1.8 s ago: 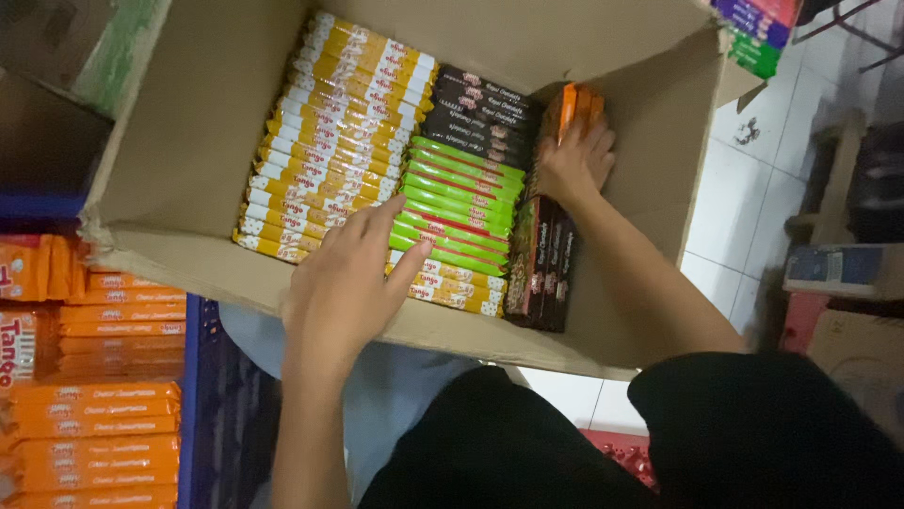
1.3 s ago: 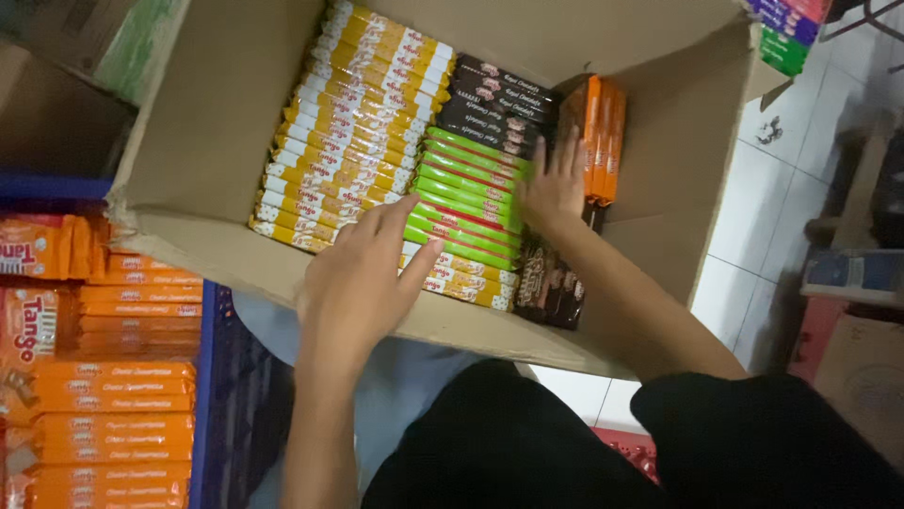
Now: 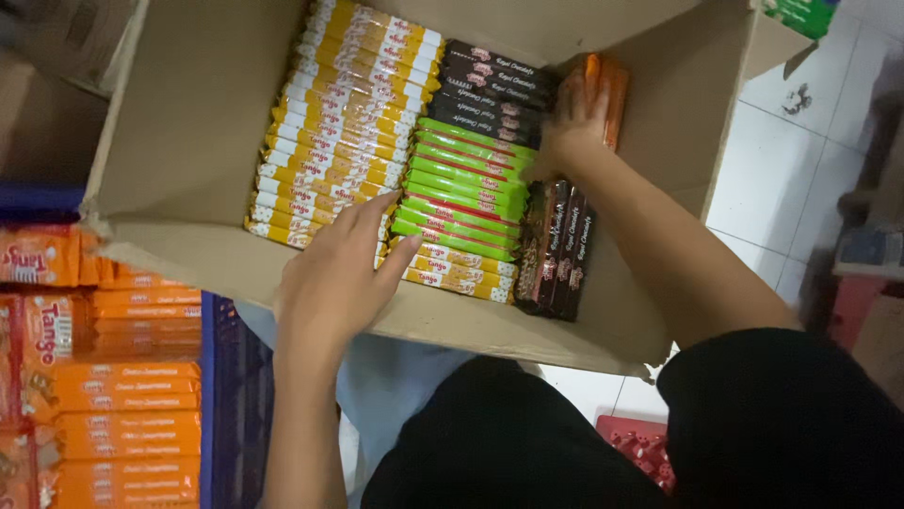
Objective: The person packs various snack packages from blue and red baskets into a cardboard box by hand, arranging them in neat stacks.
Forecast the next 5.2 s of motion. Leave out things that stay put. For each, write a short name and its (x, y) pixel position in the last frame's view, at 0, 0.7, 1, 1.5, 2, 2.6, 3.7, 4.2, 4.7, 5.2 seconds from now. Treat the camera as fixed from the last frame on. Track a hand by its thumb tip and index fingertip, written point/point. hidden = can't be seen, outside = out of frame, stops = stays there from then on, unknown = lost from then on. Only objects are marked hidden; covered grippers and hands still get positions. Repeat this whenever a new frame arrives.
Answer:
bundle of orange Tango wafer packs: (599, 107) (592, 115) (593, 104) (578, 124) stops
bundle of orange Tango wafer packs: hidden hidden outside outside outside outside outside outside (287, 298) (454, 140)
left hand: (415, 245)/(390, 206) (413, 243)/(388, 204) (392, 231)/(390, 195) (162, 420)/(161, 403) outside outside outside outside (200, 458)/(156, 371) (405, 314)/(382, 284)
right hand: (527, 183)/(549, 111) (568, 186)/(552, 99) (538, 169)/(556, 102) (299, 305)/(282, 238) (252, 354)/(229, 299) (265, 325)/(260, 281) (241, 341)/(237, 293) (246, 356)/(216, 294) (310, 318)/(272, 226) (458, 135)/(463, 118)

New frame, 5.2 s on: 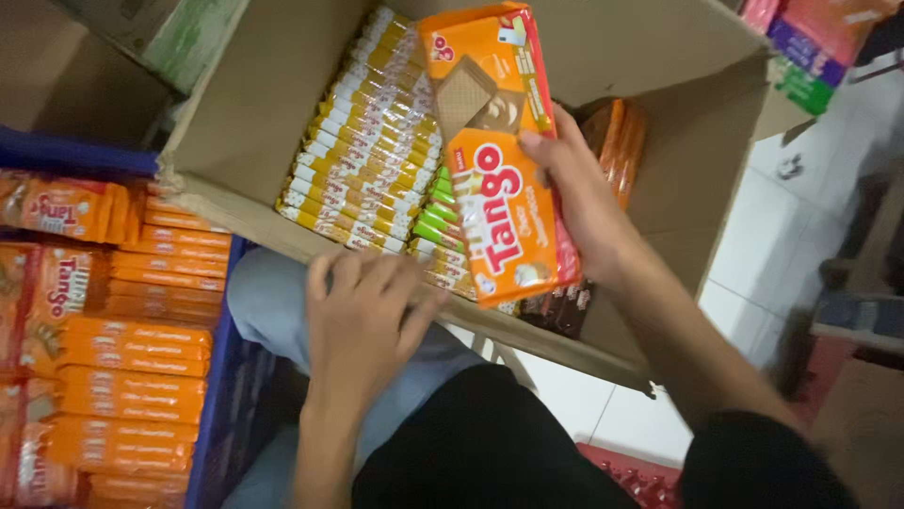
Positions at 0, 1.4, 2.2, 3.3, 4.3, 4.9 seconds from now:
bundle of orange Tango wafer packs: (499, 153) (481, 286) (473, 295) hidden hidden hidden
bundle of orange Tango wafer packs: (121, 444) (121, 444) (121, 444) (121, 444) (95, 471) (68, 507)
left hand: (449, 301)/(429, 271) (456, 344)/(433, 322) (451, 344)/(418, 323) (213, 424)/(191, 415) (128, 475)/outside outside
right hand: (523, 147)/(519, 133) (501, 316)/(462, 256) (440, 300)/(398, 255) (482, 226)/(476, 219) (427, 272)/(427, 251) (383, 309)/(377, 297)

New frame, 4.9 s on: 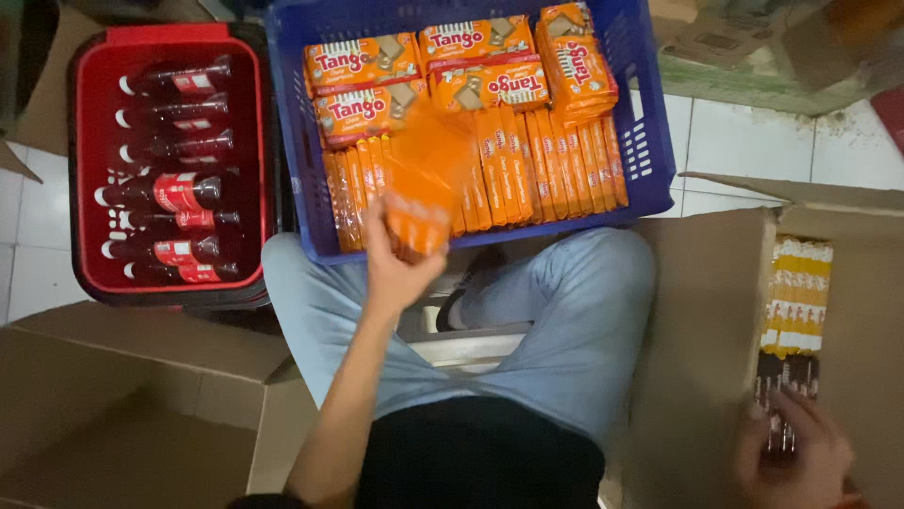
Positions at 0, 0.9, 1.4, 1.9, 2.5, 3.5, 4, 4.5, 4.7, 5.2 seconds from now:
bundle of orange Tango wafer packs: (427, 177) (540, 315) (503, 336) (537, 411) outside (740, 443) (729, 425) hidden hidden hidden
bundle of orange Tango wafer packs: (473, 177) (473, 177) (473, 177) (473, 177) (473, 177) (473, 177) (473, 177) (473, 177) (490, 181) (575, 198)
left hand: (442, 258)/(387, 203) (472, 327)/(493, 297) (453, 366)/(412, 287) (468, 382)/(455, 329) (483, 267)/(478, 239) (483, 269)/(480, 242) (501, 270)/(492, 246) (493, 258)/(478, 225) (525, 231)/(468, 196) (572, 211)/(563, 204)
right hand: (763, 407)/(779, 401) (591, 357)/(549, 337) (546, 438)/(538, 409) (640, 491)/(598, 365) outside (710, 437)/(753, 412) (703, 429)/(752, 412) (837, 374)/(855, 342) (715, 353)/(798, 305) (752, 456)/(843, 465)

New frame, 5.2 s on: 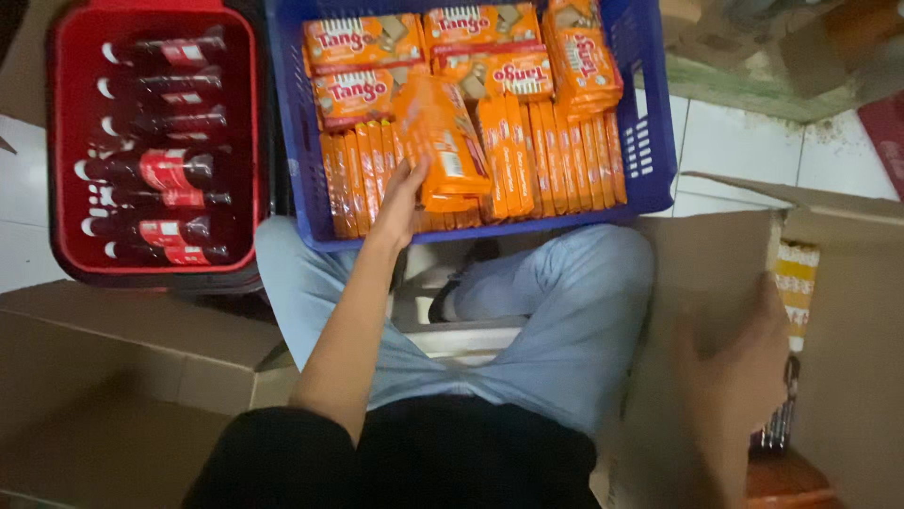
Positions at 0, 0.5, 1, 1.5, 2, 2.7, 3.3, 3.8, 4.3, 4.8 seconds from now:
bundle of orange Tango wafer packs: (442, 141) (331, 165) (332, 214) (266, 213) (450, 128) outside (772, 256) (745, 286) (743, 296) (723, 287)
left hand: (426, 164)/(427, 156) (307, 211)/(311, 184) (299, 271)/(336, 243) (195, 255)/(180, 251) (371, 170)/(335, 158) (805, 272)/(800, 178) (721, 297)/(731, 264) (719, 291)/(723, 264) (728, 292)/(733, 268) (727, 293)/(729, 269)
right hand: (690, 318)/(773, 283) (425, 275)/(429, 193) (317, 146)/(319, 156) (268, 189)/(332, 148) (518, 104)/(534, 60) outside (731, 238)/(775, 184) (689, 270)/(718, 232) (680, 274)/(722, 234) (713, 260)/(701, 253)

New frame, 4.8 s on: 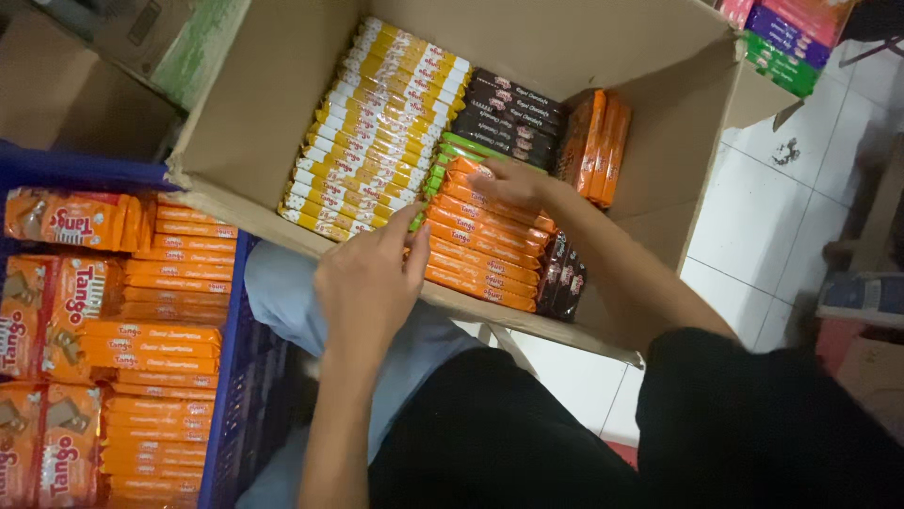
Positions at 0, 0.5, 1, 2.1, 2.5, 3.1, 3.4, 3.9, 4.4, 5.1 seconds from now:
bundle of orange Tango wafer packs: (150, 346) (150, 346) (150, 346) (150, 346) (150, 346) (150, 346) (157, 345) (157, 362) (154, 416) (271, 306)
left hand: (425, 239)/(416, 218) (421, 238)/(417, 219) (421, 236)/(413, 219) (420, 240)/(416, 220) (261, 361)/(264, 338) (163, 445)/(167, 431) (116, 388)/(84, 350) (156, 409)/(85, 406) outside/(72, 478) (234, 378)/(144, 310)
right hand: (471, 184)/(474, 178) (408, 193)/(401, 175) (439, 244)/(416, 214) (443, 170)/(451, 154) (273, 194)/(266, 171) (223, 298)/(164, 226) (225, 294)/(171, 223) (242, 281)/(181, 215) (196, 303)/(127, 274) (255, 405)/(148, 298)

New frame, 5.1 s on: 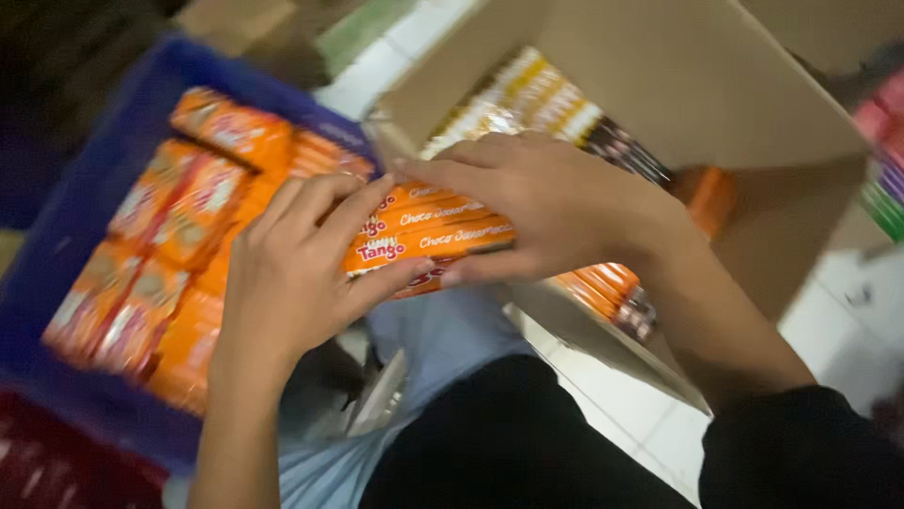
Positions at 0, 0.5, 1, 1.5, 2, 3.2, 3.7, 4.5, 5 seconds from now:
bundle of orange Tango wafer packs: (428, 233) (600, 145) (614, 188) (611, 199) (615, 196) hidden hidden hidden hidden
bundle of orange Tango wafer packs: (230, 130) (230, 130) (230, 130) (230, 130) (230, 130) (230, 130) (230, 130) (219, 134) (200, 178)
left hand: (424, 264)/(386, 185) (538, 189)/(538, 156) (541, 188)/(536, 178) (540, 190)/(528, 183) (540, 204)/(538, 177) (243, 377)/(223, 368) (188, 350)/(135, 342) (253, 179)/(231, 137) (135, 210)/(126, 201)
right hand: (444, 286)/(396, 176) (635, 173)/(634, 116) (622, 221)/(635, 180) (591, 206)/(623, 178) (585, 216)/(628, 175) (392, 243)/(377, 156) (405, 228)/(399, 147) (422, 227)/(420, 149) (387, 224)/(389, 148)

